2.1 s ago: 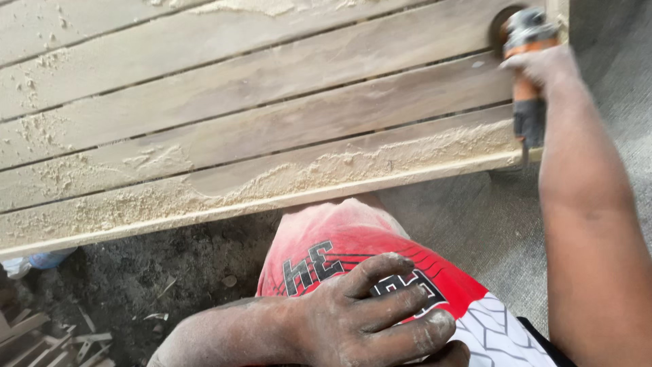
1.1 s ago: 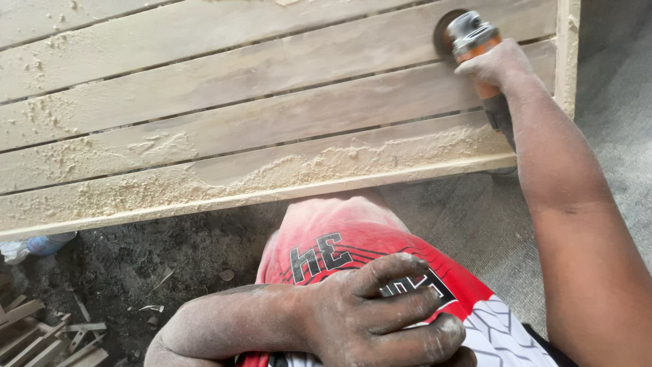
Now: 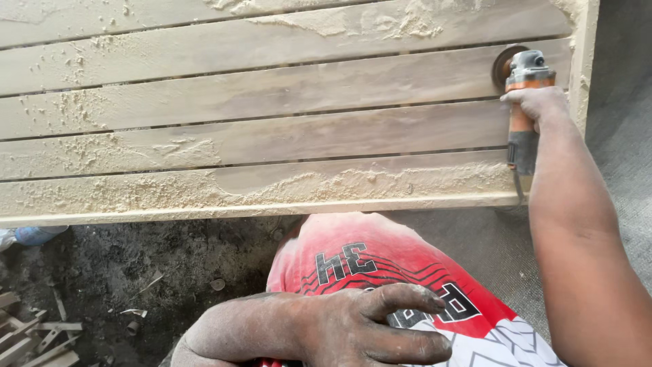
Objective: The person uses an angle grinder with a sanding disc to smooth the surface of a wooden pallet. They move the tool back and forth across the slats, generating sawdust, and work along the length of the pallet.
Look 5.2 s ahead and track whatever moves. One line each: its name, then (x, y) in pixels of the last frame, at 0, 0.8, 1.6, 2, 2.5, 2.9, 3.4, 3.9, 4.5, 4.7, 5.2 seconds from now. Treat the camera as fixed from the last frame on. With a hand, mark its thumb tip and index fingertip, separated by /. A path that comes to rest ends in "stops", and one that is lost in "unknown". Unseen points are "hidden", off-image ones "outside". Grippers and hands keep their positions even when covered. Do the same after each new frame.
orange and grey angle grinder: (528, 97) (402, 95) (499, 76) (505, 71) (468, 112) (427, 119) (417, 122) (425, 109) (425, 103) (402, 133) (393, 113)
left hand: outside/(420, 363) outside/(403, 366) outside outside outside outside outside outside outside outside outside
right hand: (503, 99)/(523, 99) (395, 112)/(411, 104) (472, 80)/(488, 76) (478, 71)/(488, 68) (446, 120)/(456, 107) (407, 130)/(424, 115) (395, 134)/(407, 116) (407, 123)/(416, 105) (397, 119)/(412, 100) (380, 150)/(387, 124) (375, 122)/(380, 109)

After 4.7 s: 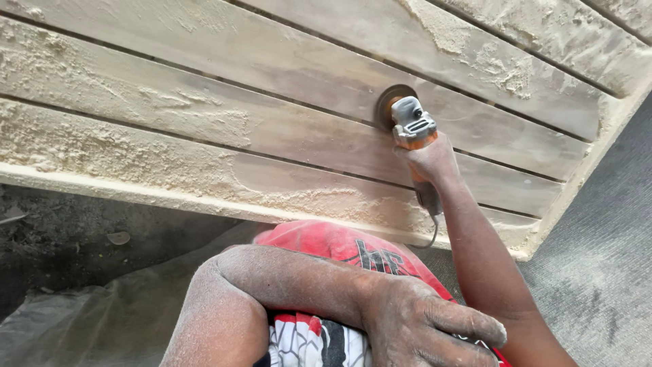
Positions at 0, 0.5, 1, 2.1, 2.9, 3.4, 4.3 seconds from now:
orange and grey angle grinder: (419, 144) (423, 125) (419, 133) (457, 107) (456, 97) (411, 111) (501, 159)
left hand: outside/(461, 363) (459, 366)/outside outside outside (465, 359)/outside (465, 365)/outside (455, 354)/outside
right hand: (396, 149)/(407, 131) (408, 124)/(410, 117) (400, 137)/(412, 128) (435, 107)/(444, 101) (432, 98)/(441, 92) (398, 114)/(408, 100) (487, 147)/(494, 143)

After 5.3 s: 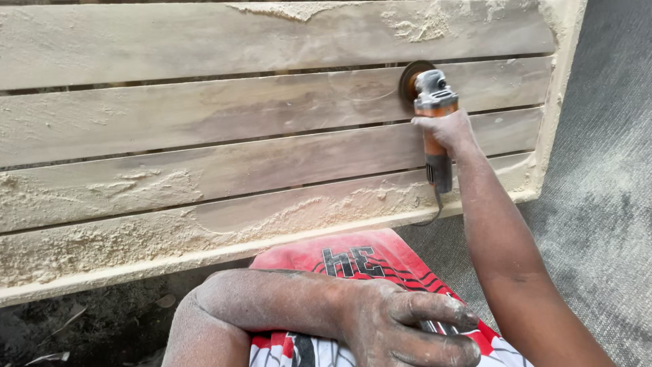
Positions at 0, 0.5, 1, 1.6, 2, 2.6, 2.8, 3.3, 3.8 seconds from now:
orange and grey angle grinder: (436, 118) (444, 109) (423, 119) (400, 131) (469, 131) (289, 105) (317, 110) (428, 109) (455, 124)
left hand: (434, 345)/(448, 353) (443, 356)/(450, 360) (443, 366)/(445, 362) (450, 353)/(451, 361) (446, 344)/(465, 341) (405, 362)/(434, 352) (417, 351)/(445, 343) (423, 339)/(461, 338) (450, 315)/(475, 307)
right hand: (420, 121)/(429, 112) (423, 113)/(430, 105) (403, 124)/(415, 112) (384, 142)/(395, 126) (455, 121)/(461, 120) (289, 115)/(297, 109) (314, 121)/(320, 113) (415, 109)/(427, 107) (443, 119)/(455, 120)

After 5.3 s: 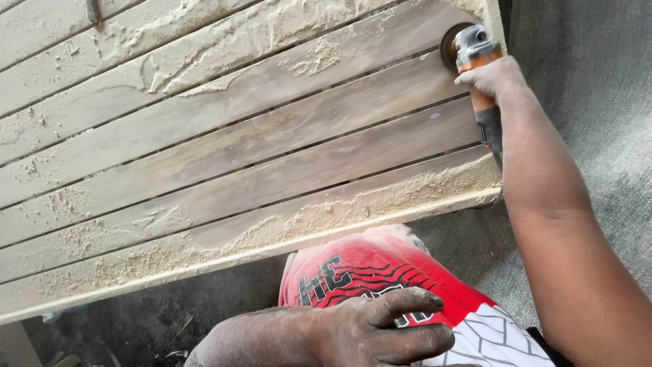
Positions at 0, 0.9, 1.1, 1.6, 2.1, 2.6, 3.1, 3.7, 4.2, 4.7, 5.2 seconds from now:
orange and grey angle grinder: (481, 79) (493, 125) (465, 149) (479, 139) (447, 117) (426, 114) (440, 98) (403, 120) (457, 69) (469, 78) (488, 88)
left hand: (422, 338)/(427, 349) outside/(417, 366) outside (430, 362)/outside (414, 359)/(415, 363) (420, 356)/outside outside (399, 349)/(408, 351) (398, 337)/(415, 342) (395, 334)/(404, 337) (385, 331)/(399, 330)
right hand: (459, 83)/(482, 72) (470, 133)/(495, 122) (445, 156)/(472, 143) (458, 145)/(483, 132) (431, 129)/(458, 111) (410, 128)/(437, 114) (422, 110)/(450, 93) (394, 133)/(411, 130) (432, 75)/(461, 61) (446, 83)/(470, 69) (464, 91)/(475, 80)

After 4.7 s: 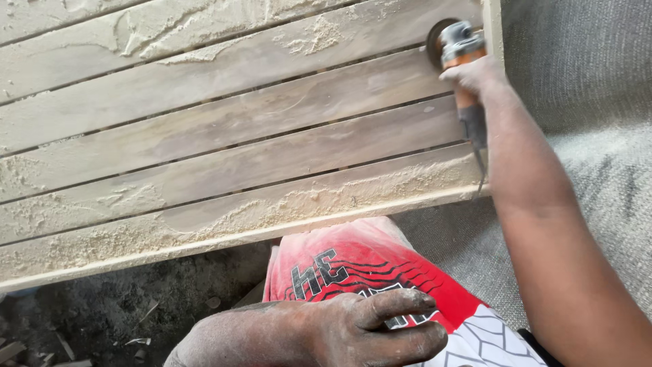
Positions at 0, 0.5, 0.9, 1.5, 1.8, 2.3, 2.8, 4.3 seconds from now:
orange and grey angle grinder: (465, 76) (480, 89) (470, 95) (471, 56) (457, 64) (413, 78) (410, 57) (381, 74)
left hand: (410, 329)/(422, 333) (400, 326)/(417, 325) (391, 333)/(403, 329) (376, 330)/(392, 331) (373, 329)/(393, 332) (366, 332)/(381, 336) (366, 350)/(368, 348) (386, 337)/(400, 347)
right hand: (443, 79)/(465, 67) (458, 88)/(468, 79) (448, 98)/(461, 85) (447, 60)/(457, 51) (434, 70)/(449, 58) (393, 89)/(407, 70) (389, 66)/(405, 56) (366, 88)/(383, 79)

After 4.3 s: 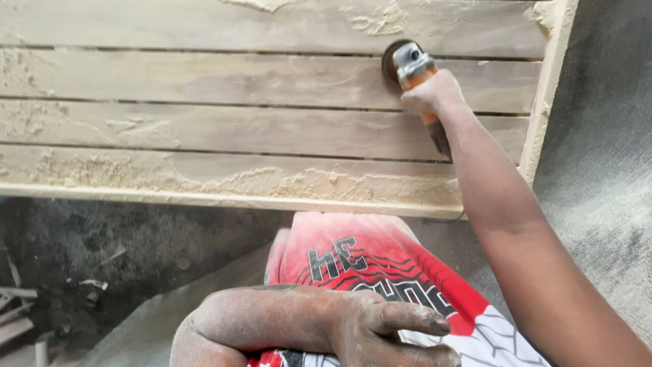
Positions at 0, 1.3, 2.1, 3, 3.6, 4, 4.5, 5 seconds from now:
orange and grey angle grinder: (422, 91) (442, 119) (506, 63) (525, 79) (464, 90) (409, 69) (360, 134) (456, 128)
left hand: (423, 336)/(443, 347) (445, 334)/(459, 343) (443, 325)/(453, 327) (446, 319)/(458, 327) (444, 327)/(460, 336) outside/(418, 340) (366, 361)/(373, 352) outside
right hand: (405, 99)/(420, 96) (427, 127)/(444, 124) (487, 62)/(505, 57) (505, 71)/(520, 67) (449, 91)/(469, 86) (389, 81)/(403, 67) (353, 141)/(365, 135) (436, 127)/(452, 122)

